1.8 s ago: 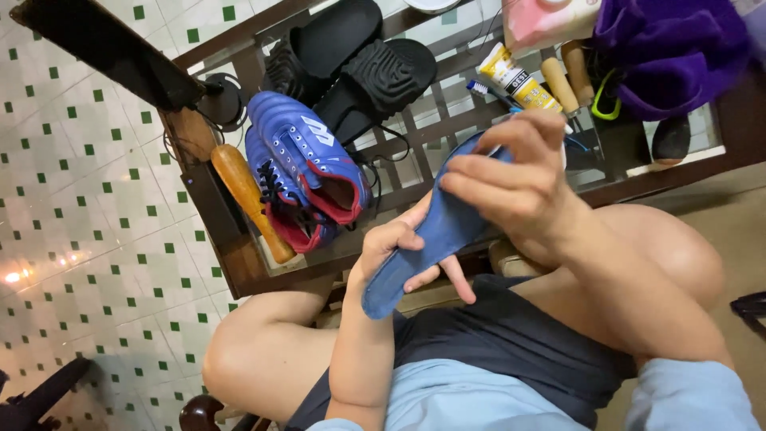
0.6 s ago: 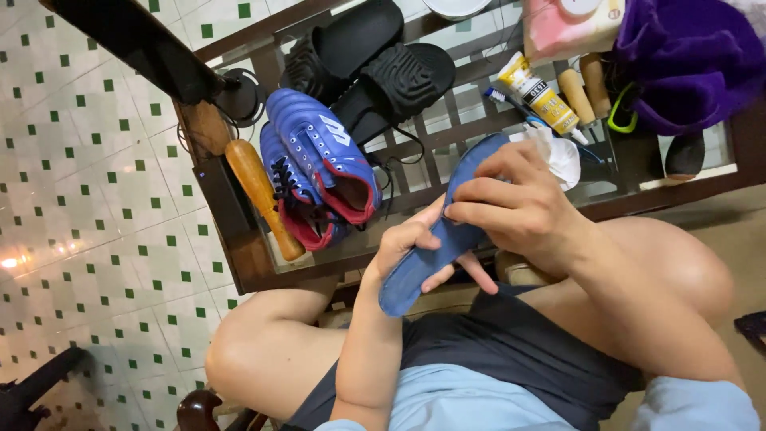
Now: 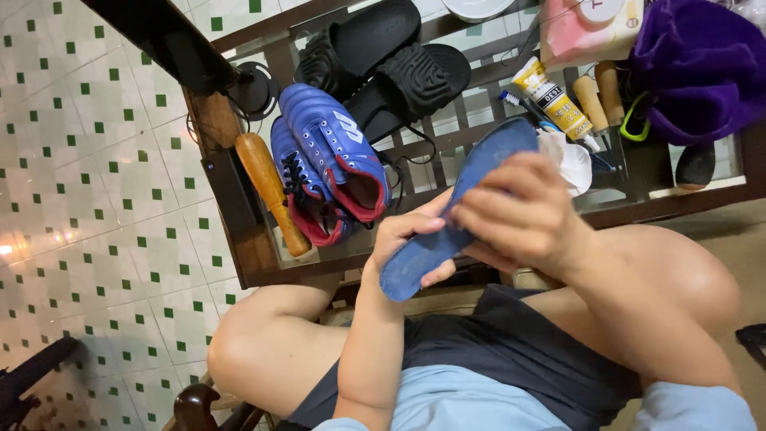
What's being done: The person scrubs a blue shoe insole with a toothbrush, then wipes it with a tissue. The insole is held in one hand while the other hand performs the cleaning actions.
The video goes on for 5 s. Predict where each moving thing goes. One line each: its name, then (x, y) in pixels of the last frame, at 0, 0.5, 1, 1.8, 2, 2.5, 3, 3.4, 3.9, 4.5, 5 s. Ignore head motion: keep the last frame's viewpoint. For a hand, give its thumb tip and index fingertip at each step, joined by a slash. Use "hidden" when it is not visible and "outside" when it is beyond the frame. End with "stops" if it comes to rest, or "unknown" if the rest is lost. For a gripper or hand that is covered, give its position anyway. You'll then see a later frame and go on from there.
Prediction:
blue shoe insole: (455, 221) (466, 225) (463, 230) (458, 217) (465, 222) (461, 225) (452, 225) (481, 233) (432, 197) (443, 200) (465, 214)
small dark brown sandpaper piece: hidden (482, 181) (484, 184) (486, 189) (486, 190) (495, 194) (503, 197) (509, 199) (504, 156) (472, 197) (488, 181)
left hand: (437, 229)/(478, 179) (450, 237)/(495, 182) (447, 243)/(491, 192) (446, 205)/(489, 190) (445, 206)/(491, 188) (437, 193)/(484, 183) (427, 202)/(465, 206) (428, 188)/(502, 218) (448, 196)/(437, 205) (457, 219)/(446, 193) (468, 231)/(464, 190)
right hand: (469, 208)/(462, 203) (481, 183)/(475, 182) (499, 208)/(477, 203) (465, 229)/(465, 209) (482, 194)/(478, 191) (489, 259)/(470, 221) (479, 240)/(457, 215) (503, 215)/(497, 207) (486, 172)/(486, 163) (455, 192)/(460, 191) (464, 180)/(468, 177)

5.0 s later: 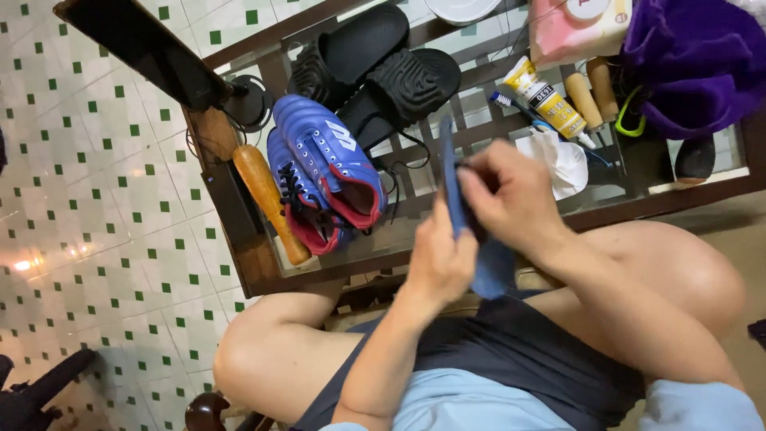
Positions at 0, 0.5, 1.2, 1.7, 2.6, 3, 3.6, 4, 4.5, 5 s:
blue shoe insole: (462, 213) (467, 213) (440, 206) (463, 220) (449, 235) (433, 252) (423, 274) (422, 276) (426, 271) (432, 265)
small dark brown sandpaper piece: (483, 180) (485, 168) (493, 178) (484, 155) (466, 192) (475, 193) (478, 182) (494, 158) (476, 187) (460, 194)
left hand: (466, 230)/(461, 189) (476, 239)/(464, 186) (451, 222)/(448, 196) (469, 242)/(472, 216) (432, 217)/(452, 180) (405, 192)/(448, 229) (411, 221)/(457, 219) (411, 221)/(458, 221) (406, 206)/(465, 229) (420, 221)/(468, 196)
right hand: (460, 179)/(464, 175) (467, 164)/(472, 163) (484, 180)/(484, 180) (469, 160)/(475, 161) (466, 201)/(462, 202) (478, 174)/(475, 170) (471, 164)/(472, 175) (485, 150)/(482, 162) (442, 249)/(454, 213) (452, 245)/(464, 186)

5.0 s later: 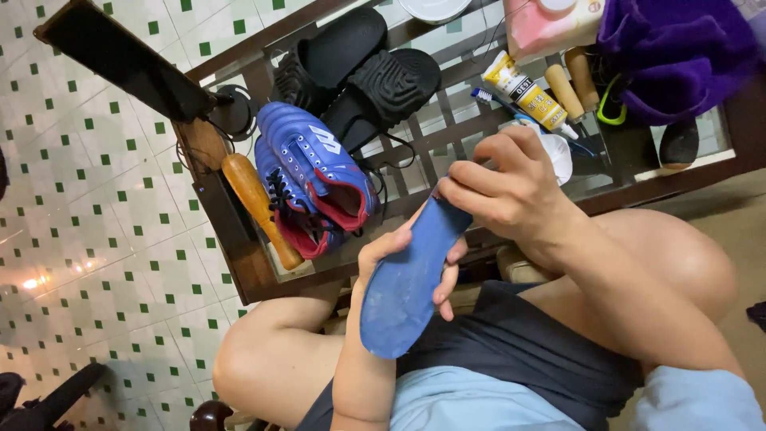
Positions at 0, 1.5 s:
right hand: (435, 243)/(445, 184) (443, 173)/(444, 178)

